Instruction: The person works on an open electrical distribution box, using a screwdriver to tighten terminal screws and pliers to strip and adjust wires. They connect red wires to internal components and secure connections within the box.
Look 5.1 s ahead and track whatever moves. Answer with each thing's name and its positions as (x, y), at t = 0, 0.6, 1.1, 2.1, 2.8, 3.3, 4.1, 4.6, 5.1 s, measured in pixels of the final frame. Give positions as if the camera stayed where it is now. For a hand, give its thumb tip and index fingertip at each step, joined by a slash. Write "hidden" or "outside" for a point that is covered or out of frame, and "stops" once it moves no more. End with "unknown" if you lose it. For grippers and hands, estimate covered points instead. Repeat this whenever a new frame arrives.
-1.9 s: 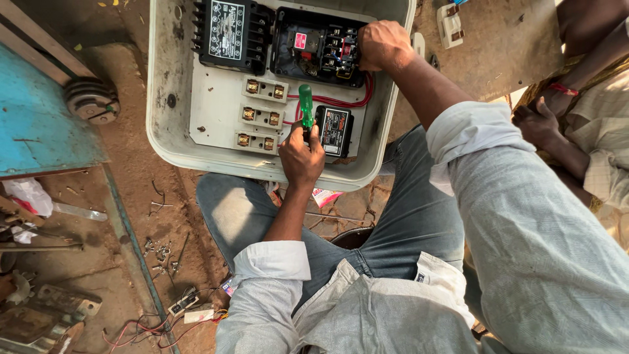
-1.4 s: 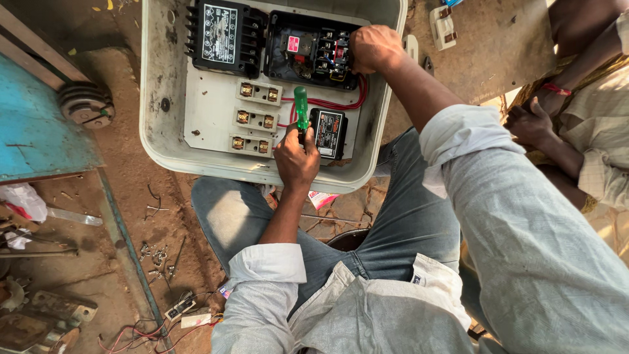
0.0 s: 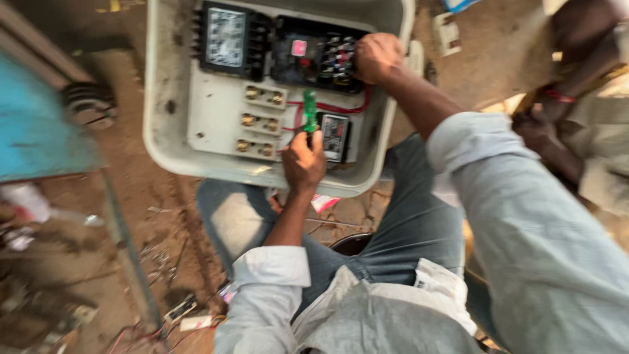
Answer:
green-handled screwdriver: (310, 122) (293, 126) (293, 127) (297, 118) (305, 120) (305, 122) (304, 104) (351, 35) (363, 37)
red-handled pliers: (430, 75) (429, 103) (470, 77) (374, 69) (374, 56) (366, 51) (380, 49) hidden hidden
left hand: (316, 129)/(312, 131) (311, 130)/(303, 132) (308, 131)/(299, 124) (305, 131)/(296, 121) (311, 132)/(301, 124) (314, 131)/(307, 121) (316, 98)/(316, 94) (332, 19)/(344, 34) (361, 17)/(364, 35)
right hand: (357, 71)/(371, 62) (421, 112)/(439, 100) (469, 120)/(451, 96) (400, 81)/(412, 69) (410, 68)/(411, 39) (413, 42)/(401, 33) (394, 55)/(403, 48) (393, 55)/(405, 50) (391, 56)/(408, 54)

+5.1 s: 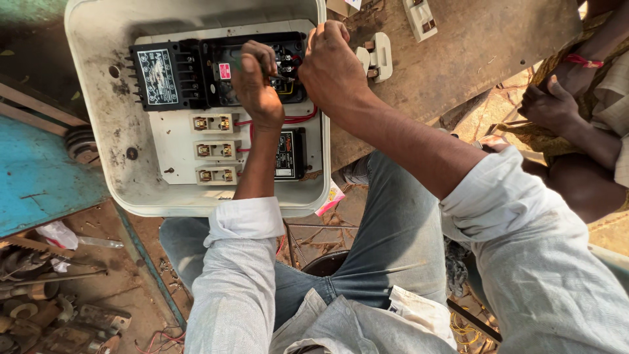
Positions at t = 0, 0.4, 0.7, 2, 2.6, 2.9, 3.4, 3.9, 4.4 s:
green-handled screwdriver: (261, 71) (270, 72) (269, 67) (262, 69) (265, 67) (265, 72) (275, 79) (264, 70) (253, 61)
left hand: (246, 56)/(268, 64) (253, 59)/(269, 54) (252, 61)/(264, 60) (233, 57)/(243, 50) (229, 52)/(248, 60) (228, 59)/(249, 67) (270, 62)/(280, 72) (256, 52)/(266, 64) (230, 53)/(251, 60)

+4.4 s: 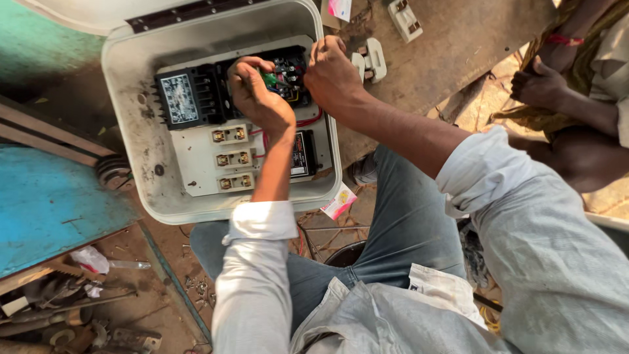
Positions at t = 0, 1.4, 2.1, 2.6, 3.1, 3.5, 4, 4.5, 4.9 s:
grey electrical distribution box: (226, 114) (226, 114) (239, 128) (239, 128) (232, 133) (239, 133) (243, 134) (235, 136) (244, 132)
green-handled screwdriver: (269, 78) (299, 127) (347, 27) (338, 23) (335, 22) (339, 24) (341, 32) (335, 34) (344, 28)
red-handled pliers: hidden (416, 76) (395, 78) stops
red wires: (310, 122) (318, 114) (278, 130) (271, 131) (276, 129) (281, 131) (283, 135) (283, 133) (273, 138)
left hand: (250, 73)/(267, 78) (257, 87)/(269, 94) (331, 101)/(280, 75) (324, 107)/(289, 93) (310, 111)/(315, 116) (316, 104)/(304, 110) (301, 96)/(280, 79) (306, 95)/(279, 77) (328, 115)/(281, 88)
right hand: (323, 78)/(334, 71) (418, 82)/(424, 74) (325, 55)/(347, 33) (333, 57)/(343, 33) (333, 57)/(339, 37) (332, 59)/(339, 39) (335, 64)/(346, 42) (328, 64)/(342, 40) (336, 65)/(350, 41)

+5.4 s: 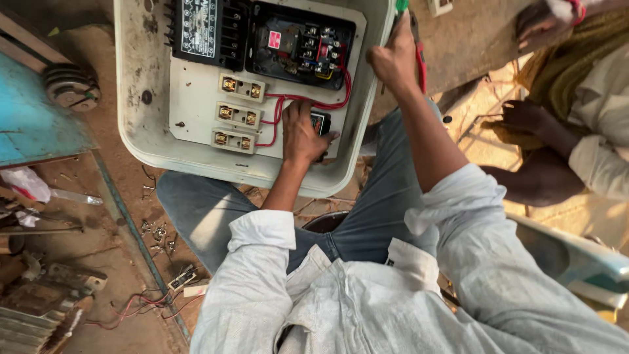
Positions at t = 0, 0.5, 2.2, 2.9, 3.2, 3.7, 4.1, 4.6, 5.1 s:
green-handled screwdriver: (401, 7) (393, 14) hidden (440, 44) stops
red-handled pliers: (420, 55) (420, 55) (351, 50) (330, 78) (336, 65) (346, 58) (346, 56) (348, 61) (437, 53)
red wires: (322, 105) (302, 102) (295, 99) stops
left hand: (335, 134)/(308, 102) (338, 99)/(338, 108) (334, 101)/(335, 108) (334, 102)/(333, 110) (333, 99)/(334, 106) (328, 96)/(331, 108) (329, 95)/(331, 104) (330, 88)/(329, 100) (324, 74)/(310, 62)
right hand: (373, 48)/(386, 16) (374, 48)/(392, 18) (405, 52)/(388, 32) (355, 66)/(339, 44) (359, 67)/(345, 48) (377, 65)/(366, 50) (373, 61)/(365, 50) (381, 68)/(379, 57) (443, 82)/(429, 69)

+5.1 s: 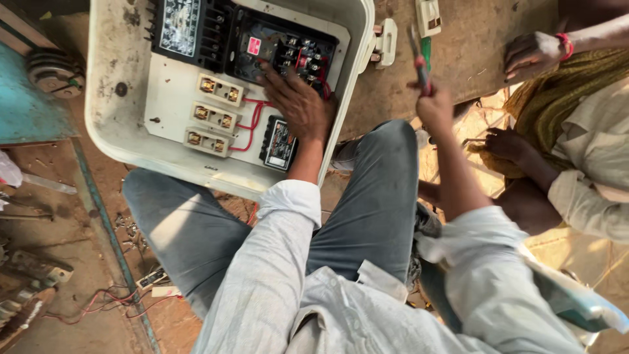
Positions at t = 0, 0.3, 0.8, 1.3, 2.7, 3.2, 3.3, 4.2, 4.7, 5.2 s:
grey electrical distribution box: (226, 83) (226, 83) (226, 83) (226, 83) (226, 83) (239, 84) (233, 86) (255, 96) (263, 79) (249, 78)
red-handled pliers: (422, 71) (411, 78) (406, 89) (406, 89) (406, 89) (406, 89) (406, 89) hidden hidden hidden
red wires: (267, 103) (273, 104) (261, 108) (270, 107) (263, 105) (304, 125) (304, 125) (304, 125) (308, 72) (300, 68)
left hand: (302, 80)/(286, 66) (332, 90)/(282, 56) (318, 94)/(286, 71) (309, 112)/(310, 122) (304, 108)/(306, 115) (122, 78)/(64, 86) (112, 89)/(76, 93) (214, 197)/(202, 205) (201, 179)/(182, 194) (208, 181)/(194, 190)
right hand: (425, 100)/(413, 86) (409, 97)/(424, 84) (336, 81)/(321, 78) (317, 81)/(320, 80) (316, 87)/(317, 84) (324, 149)/(344, 120) (333, 151)/(339, 118) (332, 58)/(330, 46) (340, 59)/(337, 24) (327, 56)/(319, 28)

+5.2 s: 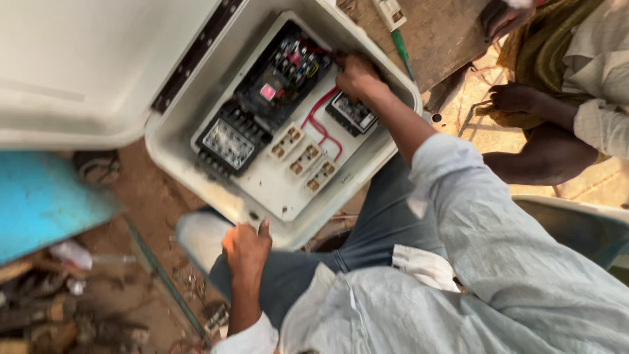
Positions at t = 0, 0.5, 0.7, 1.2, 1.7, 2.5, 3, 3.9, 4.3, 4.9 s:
grey electrical distribution box: (280, 120) (281, 149) (284, 143) (304, 129) stops
green-handled screwdriver: (404, 56) (404, 56) (404, 56) (404, 56) (404, 56) outside (361, 13) (339, 22) (325, 28) (338, 18)
red wires: (324, 99) (359, 90) stops
short blue wire: hidden hidden hidden (315, 83) (339, 62) (326, 72) hidden hidden hidden hidden
left hand: (268, 219)/(257, 232) (319, 246)/(302, 238) (340, 228)/(324, 223) (302, 136)/(299, 132) (342, 65)/(340, 77) (326, 73)/(318, 68) (316, 68)/(313, 64) stops
right hand: (349, 81)/(335, 60) (340, 125)/(333, 117) (311, 111)/(308, 105) (317, 84)/(319, 82) (438, 55)/(438, 59) (450, 0)/outside outside (321, 14)/outside (315, 20)/(323, 12) outside

